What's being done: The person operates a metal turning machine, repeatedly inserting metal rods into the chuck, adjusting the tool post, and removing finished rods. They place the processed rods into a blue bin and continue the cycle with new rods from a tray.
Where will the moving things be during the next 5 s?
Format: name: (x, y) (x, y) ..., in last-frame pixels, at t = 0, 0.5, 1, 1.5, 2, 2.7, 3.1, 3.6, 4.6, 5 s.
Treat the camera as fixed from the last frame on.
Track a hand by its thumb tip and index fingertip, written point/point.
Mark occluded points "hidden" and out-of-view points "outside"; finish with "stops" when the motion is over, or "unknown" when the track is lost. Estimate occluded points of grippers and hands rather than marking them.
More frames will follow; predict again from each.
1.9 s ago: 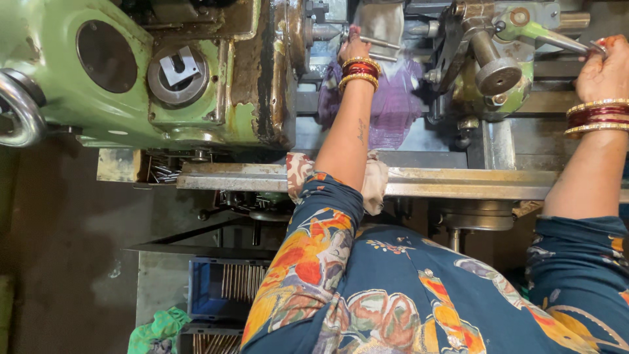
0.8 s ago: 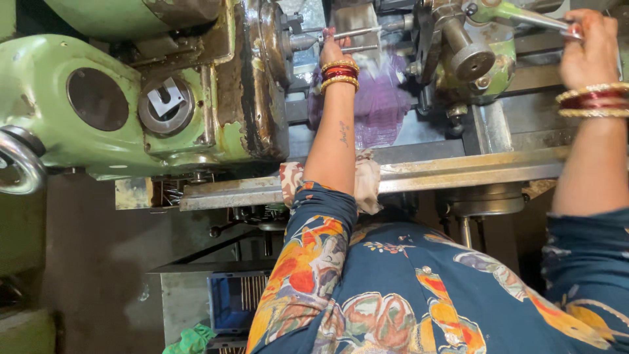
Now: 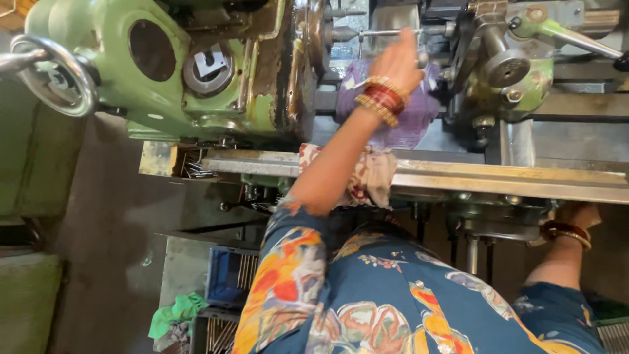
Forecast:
steel rod: (298, 143) (222, 215) (258, 264) (250, 286) (298, 243) (280, 254) hidden hidden hidden hidden
steel rod: hidden hidden hidden hidden hidden hidden hidden (225, 309) (285, 226) (267, 245)
round metal driving clamp: (286, 135) (224, 212) (260, 260) (268, 280) (302, 238) hidden hidden (373, 194) (290, 220) (278, 236)
left hand: (415, 70)/(404, 46) (229, 201)/(223, 205) (266, 256)/(255, 250) (275, 280)/(267, 275) (307, 243)/(296, 233) (297, 249)/(276, 249) (219, 285)/(217, 282) (228, 302)/(230, 299) (289, 228)/(288, 215) (269, 256)/(258, 247)
right hand: (578, 200)/(593, 194) (374, 229)/(371, 226) (278, 241)/(279, 248) (283, 271)/(284, 275) (315, 235)/(316, 236) (416, 200)/(417, 200) (409, 192)/(407, 192) (379, 192)/(383, 195) (304, 216)/(305, 225) (296, 215)/(294, 220)

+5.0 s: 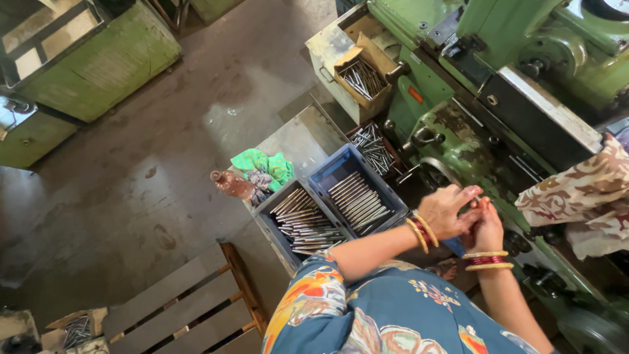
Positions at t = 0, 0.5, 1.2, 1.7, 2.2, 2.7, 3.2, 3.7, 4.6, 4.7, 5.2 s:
steel rod: (446, 200) (429, 201) (359, 200) (366, 197) (363, 196) (374, 207) (445, 233) outside (620, 169) stops
round metal driving clamp: (472, 202) (454, 234) (361, 199) (368, 195) (364, 196) (375, 207) (447, 235) outside (623, 137) stops
small hex key: hidden hidden hidden hidden hidden (515, 297) (547, 273) outside outside stops
left hand: (475, 209)/(473, 194) (461, 232)/(451, 224) (375, 194)/(361, 203) (382, 191)/(366, 199) (379, 191)/(363, 197) (389, 204)/(373, 210) (471, 238)/(446, 233) outside outside/(627, 151) outside outside
right hand: (488, 200)/(479, 202) (455, 233)/(452, 250) (521, 293)/(524, 298) (512, 273)/(512, 274) (512, 306)/(517, 311) (499, 285)/(500, 286) (546, 277)/(544, 272) outside outside outside outside

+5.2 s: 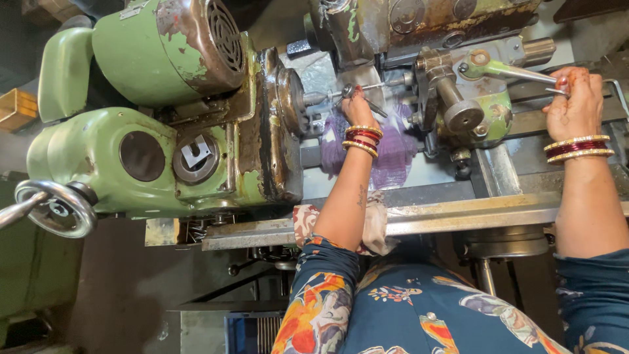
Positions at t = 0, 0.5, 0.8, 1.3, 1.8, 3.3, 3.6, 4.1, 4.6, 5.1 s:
green and chrome tailstock lever: (518, 73) (520, 74) (519, 75) (519, 77) (517, 76) hidden (507, 91) (508, 92) (502, 91) (502, 91)
steel rod: (364, 88) (364, 88) (364, 88) (364, 88) (364, 88) (364, 109) (366, 107) (363, 99) (358, 104) (304, 149)
steel rod: (374, 107) (374, 108) (374, 109) (372, 111) (373, 110) (358, 101) (362, 98) (363, 89) (361, 90) (344, 94)
round metal driving clamp: (349, 90) (350, 89) (349, 92) (348, 93) (351, 89) (335, 96) (336, 97) (337, 92) (339, 94) (319, 97)
left hand: (357, 86)/(360, 92) (360, 83)/(363, 88) (360, 84)/(361, 88) (360, 85)/(361, 88) (361, 81)/(365, 86) (342, 84)/(349, 91) (343, 87)/(348, 87) (340, 82)/(343, 78) (343, 84)/(348, 84) (394, 113)/(391, 110)

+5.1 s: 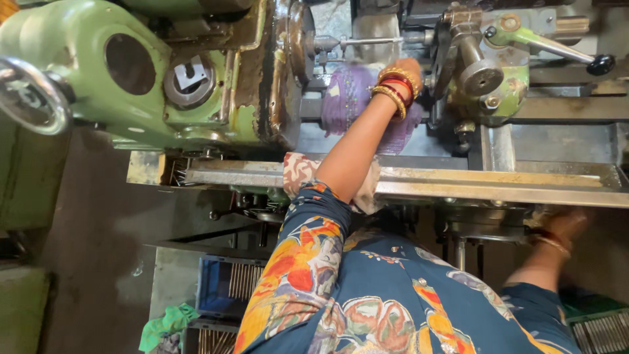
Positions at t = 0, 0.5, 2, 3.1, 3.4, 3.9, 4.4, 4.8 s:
steel rod: (315, 97) (218, 151) (280, 221) hidden hidden hidden hidden hidden
steel rod: hidden hidden hidden hidden (256, 292) (303, 210) (278, 217) (249, 248)
round metal driving clamp: hidden (213, 157) (273, 223) (379, 177) (354, 179) (300, 210) (268, 228) (257, 258)
left hand: (413, 77)/(409, 74) (228, 160)/(217, 150) (290, 217)/(283, 213) (275, 290)/(269, 286) (257, 288)/(256, 287) (304, 213)/(301, 198) (283, 213)/(277, 206) (282, 240)/(272, 234)
right hand: (545, 193)/(545, 185) (454, 205)/(452, 196) (302, 201)/(303, 205) (399, 174)/(404, 177) (373, 172)/(375, 178) (320, 199)/(322, 208) (300, 200)/(302, 203) (303, 214)/(310, 226)

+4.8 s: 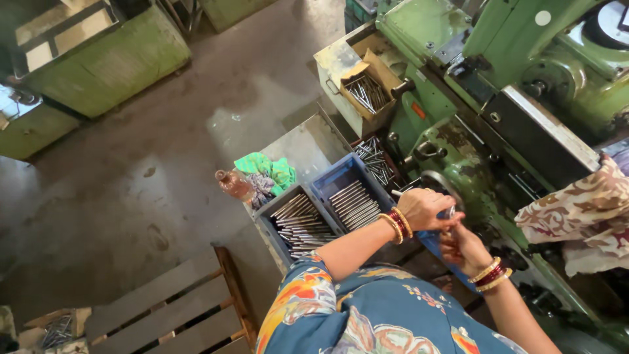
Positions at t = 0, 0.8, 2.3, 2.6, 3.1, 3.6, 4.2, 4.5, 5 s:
steel rod: (415, 199) (366, 198) (367, 211) (374, 219) (498, 238) outside (615, 189) (622, 190) outside
round metal driving clamp: (447, 212) (368, 198) (368, 211) (375, 219) (500, 239) outside (618, 154) (624, 154) outside
small hex key: hidden hidden (510, 314) (491, 301) (604, 294) outside outside stops
left hand: (457, 219)/(450, 207) (383, 193)/(367, 202) (383, 209)/(366, 215) (392, 218)/(374, 222) (531, 245)/(501, 236) outside outside/(628, 163) outside outside
right hand: (454, 218)/(450, 231) (525, 293)/(519, 300) (502, 298)/(498, 300) (482, 285)/(478, 286) (599, 299)/(596, 293) outside outside outside outside

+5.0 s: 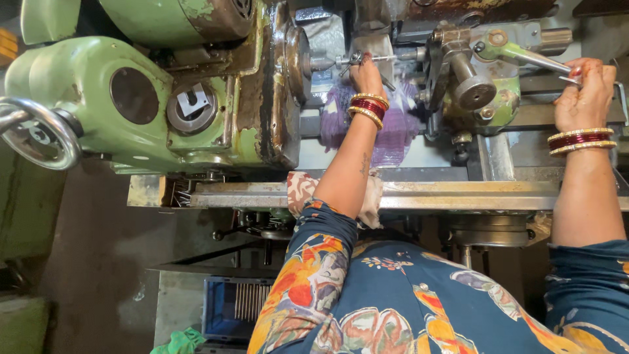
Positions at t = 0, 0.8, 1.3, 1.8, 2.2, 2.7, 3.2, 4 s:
steel rod: (376, 58) (376, 58) (376, 58) (375, 67) (382, 93) (387, 95) (373, 93) (373, 76)
steel rod: (383, 81) (382, 82) (385, 82) (383, 82) (381, 82) (386, 81) (373, 79) (371, 61)
round metal driving clamp: (357, 58) (357, 59) (358, 58) (356, 66) (354, 72) (359, 69) (346, 68) (343, 63)
left hand: (366, 53)/(369, 58) (365, 54)/(366, 58) (367, 55)/(372, 61) (354, 50)/(358, 50) (362, 61)/(366, 74) (366, 63)/(372, 71) (352, 61)/(360, 67) (347, 57)/(352, 57)
right hand: (583, 96)/(572, 82) (581, 93)/(570, 81) (583, 88)/(571, 84) (566, 94)/(569, 91) (581, 77)/(575, 73) (578, 48)/(572, 45) (570, 55)/(565, 50) (565, 97)/(569, 91)

